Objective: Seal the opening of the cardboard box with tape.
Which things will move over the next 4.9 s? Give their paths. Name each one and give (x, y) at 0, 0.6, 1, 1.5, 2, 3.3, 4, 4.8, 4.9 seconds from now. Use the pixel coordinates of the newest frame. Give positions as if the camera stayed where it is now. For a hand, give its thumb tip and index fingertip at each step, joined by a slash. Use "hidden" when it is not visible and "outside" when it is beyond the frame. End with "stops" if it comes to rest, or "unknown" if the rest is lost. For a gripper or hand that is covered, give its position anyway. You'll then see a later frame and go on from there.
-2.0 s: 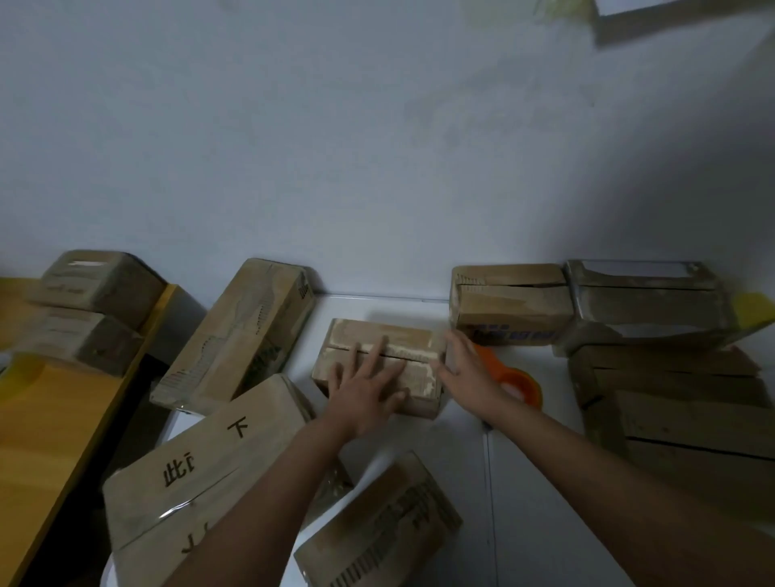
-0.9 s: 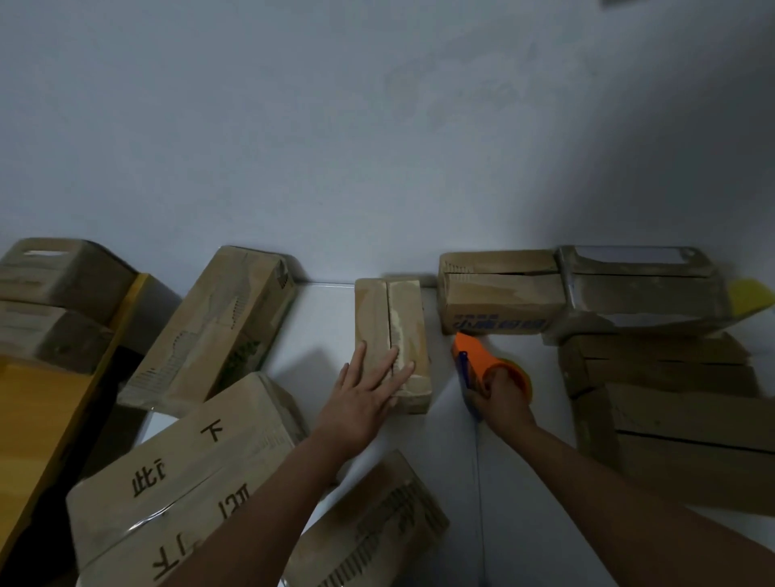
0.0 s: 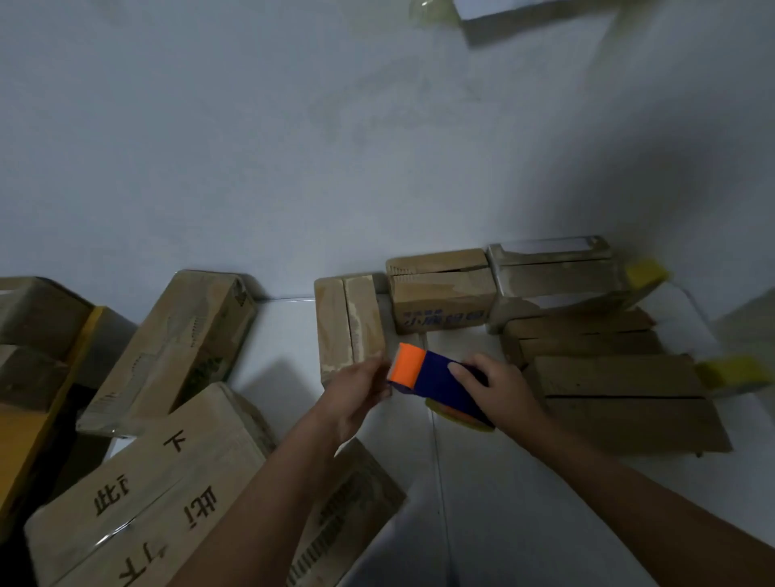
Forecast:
orange and blue tape dispenser: (442, 384) (442, 393) (434, 393) (457, 388) (453, 381) (435, 358) (419, 367) stops
left hand: (381, 356)/(394, 367) (393, 384)/(394, 380) (385, 384)/(391, 384) (326, 366)/(334, 367) (309, 363)/(314, 370) (308, 371)/(315, 383) (314, 370)/(308, 379) (275, 356)/(265, 340) (313, 345)/(311, 310)
right hand: (454, 364)/(458, 377) (451, 369)/(455, 377) (438, 369)/(445, 375) (451, 371)/(464, 372) (446, 362)/(466, 366) (421, 344)/(443, 342) (405, 352)/(435, 356) stops

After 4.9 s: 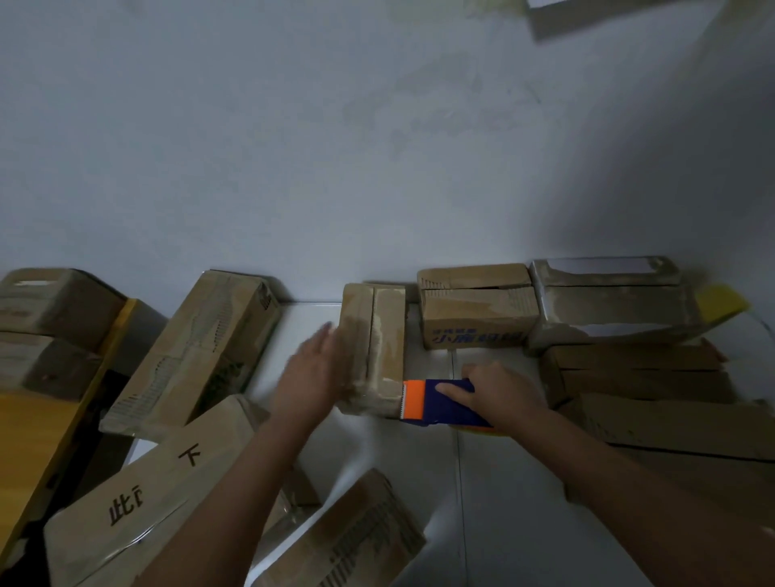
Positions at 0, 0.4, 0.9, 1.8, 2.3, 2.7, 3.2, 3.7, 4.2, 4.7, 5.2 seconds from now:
orange and blue tape dispenser: (448, 403) (454, 404) (483, 410) (449, 400) (482, 385) (481, 398) stops
left hand: (335, 362)/(335, 324) (391, 383)/(393, 346) (389, 382)/(392, 346) (409, 385)/(406, 380) (409, 384)/(406, 382) (409, 383)/(407, 377) (396, 393)/(392, 349) (393, 400)/(389, 353) (389, 400)/(390, 355) stops
right hand: (438, 382)/(467, 388) (448, 386)/(476, 393) (478, 390)/(504, 399) (449, 390)/(470, 385) (480, 395)/(494, 389) (421, 388)/(421, 367) (434, 383)/(430, 379) (432, 377)/(432, 378) (413, 367)/(412, 373) (410, 371)/(408, 353) (396, 400)/(412, 380)

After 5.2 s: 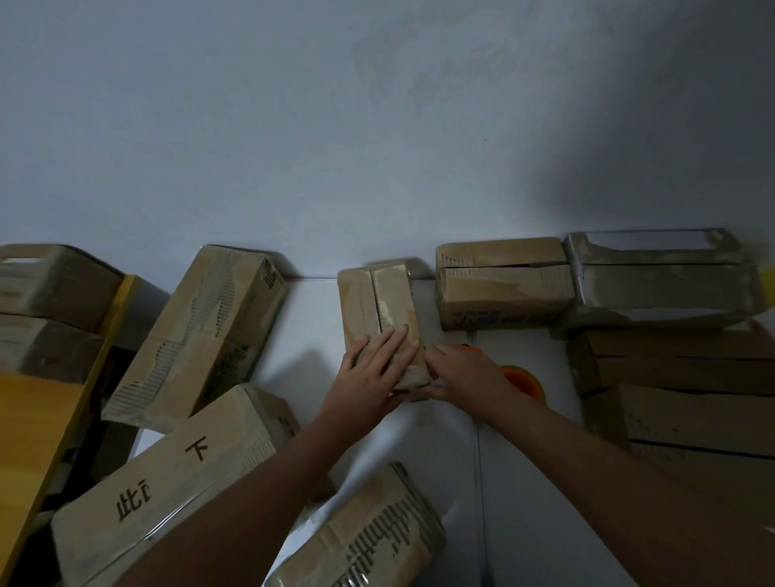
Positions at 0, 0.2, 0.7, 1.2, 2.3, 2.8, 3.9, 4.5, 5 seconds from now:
small cardboard box with torn tape marks: (381, 329) (383, 330) (381, 334) (393, 340) (393, 340) (394, 340) (389, 342) (351, 348) (316, 322)
orange and blue tape dispenser: (515, 384) (515, 384) (515, 384) (515, 384) (515, 384) (515, 384) (515, 384) (515, 384) (493, 385)
left hand: (404, 394)/(408, 340) (405, 396)/(410, 341) (320, 352)/(318, 339) (350, 396)/(354, 395) (352, 395)/(360, 396) (330, 392)/(345, 380) (353, 402)/(353, 367) (399, 388)/(379, 340) (335, 356)/(343, 303)
right hand: (414, 390)/(432, 369) (415, 392)/(429, 366) (391, 394)/(378, 349) (399, 401)/(376, 359) (413, 417)/(377, 361) (406, 421)/(377, 362) (411, 426)/(374, 368) (388, 374)/(378, 374) (491, 415)/(483, 397)

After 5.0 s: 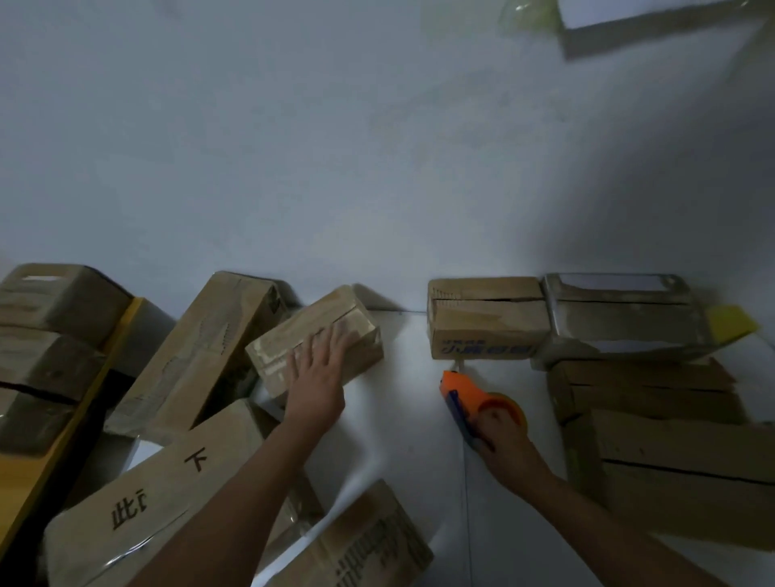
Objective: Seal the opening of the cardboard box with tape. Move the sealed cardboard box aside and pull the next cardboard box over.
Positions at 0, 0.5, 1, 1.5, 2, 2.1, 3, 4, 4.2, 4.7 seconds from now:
orange and blue tape dispenser: (478, 410) (533, 441) (535, 442) (561, 388) (519, 402) (517, 424) (511, 437) (540, 438) (530, 440) (526, 430)
small cardboard box with blue print: (487, 317) (492, 316) (457, 352) (462, 333) (487, 444) (492, 458) stops
left hand: (333, 375)/(342, 326) (471, 343)/(492, 299) (421, 399)/(451, 350) (423, 348)/(456, 321) (437, 444)/(471, 424) (443, 452)/(469, 417) (441, 401)/(449, 408) (388, 383)/(397, 386) (395, 381)/(400, 388) (420, 401)/(427, 404)
right hand: (475, 438)/(469, 421) (521, 472)/(530, 451) (511, 459)/(518, 433) (574, 406)/(563, 404) (535, 375)/(553, 415) (527, 392)/(551, 431) (517, 405)/(525, 423) (538, 399)/(553, 420) (526, 401)/(546, 425) (525, 394)/(550, 422)

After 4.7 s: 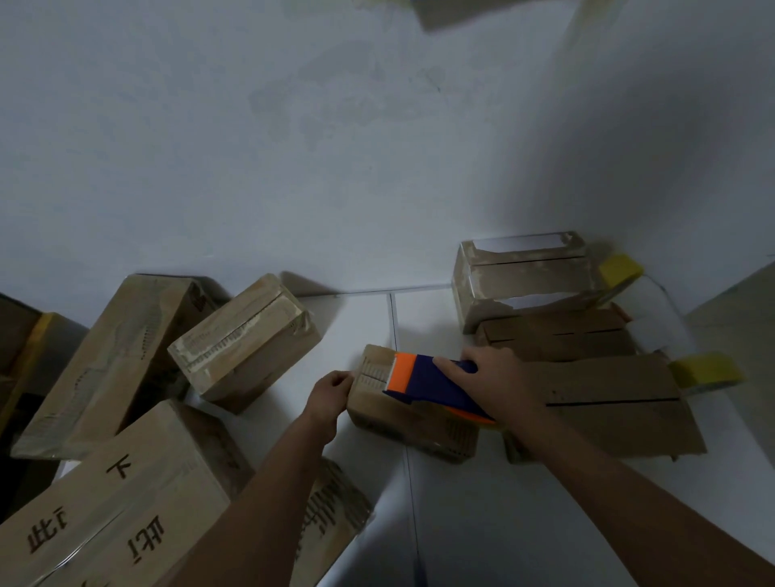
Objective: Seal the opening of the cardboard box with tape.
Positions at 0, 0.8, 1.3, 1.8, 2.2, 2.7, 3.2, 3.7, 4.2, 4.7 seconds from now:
orange and blue tape dispenser: (438, 386) (432, 390) (433, 391) (411, 396) (469, 418) (424, 420) (449, 447) (441, 448) (466, 467) (457, 456)
small cardboard box with blue print: (411, 411) (415, 417) (412, 419) (377, 415) (379, 404) (355, 397) (358, 393) (350, 388) stops
left hand: (353, 376)/(361, 378) (349, 409)/(360, 382) (378, 427)/(386, 345) (341, 425)/(356, 346) (341, 422)/(357, 344) (353, 367)/(348, 333) (351, 369)/(346, 333) (387, 397)/(393, 360) (392, 398)/(391, 360) (420, 403)/(400, 356)
right hand: (439, 354)/(464, 376) (429, 357)/(459, 381) (422, 358)/(454, 377) (399, 369)/(438, 388) (455, 389)/(495, 412) (419, 390)/(453, 414) (448, 418)/(474, 449) (445, 427)/(466, 455) (474, 445)/(498, 480) (460, 443)/(477, 457)

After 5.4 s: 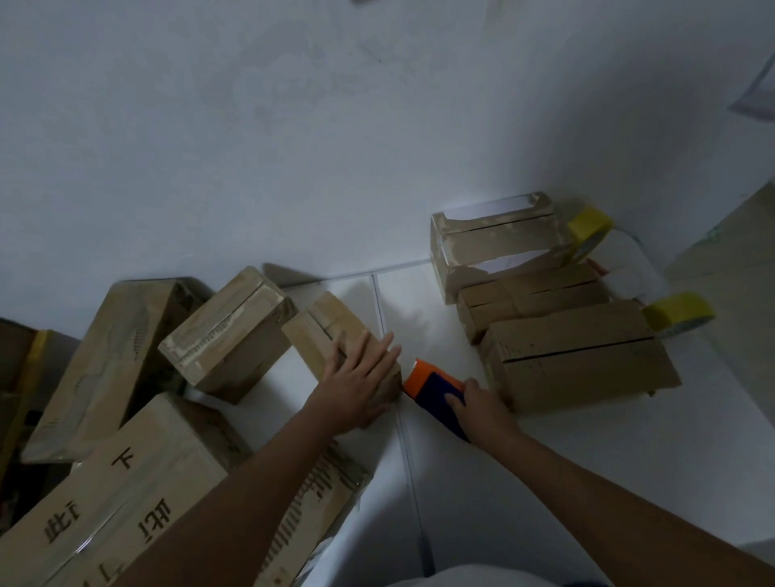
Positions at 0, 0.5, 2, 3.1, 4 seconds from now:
orange and blue tape dispenser: (438, 396) (424, 422) (442, 384) (421, 374) (414, 377)
small cardboard box with blue print: (339, 351) (342, 352) (348, 342) stops
left hand: (392, 406)/(392, 350) (354, 419)/(362, 350) (354, 357)/(349, 329) (380, 354)/(389, 363) (369, 367)/(382, 365)
right hand: (447, 389)/(462, 396) (429, 408)/(438, 411) (463, 370)/(466, 384) (440, 352)/(437, 362) (434, 356)/(428, 367)

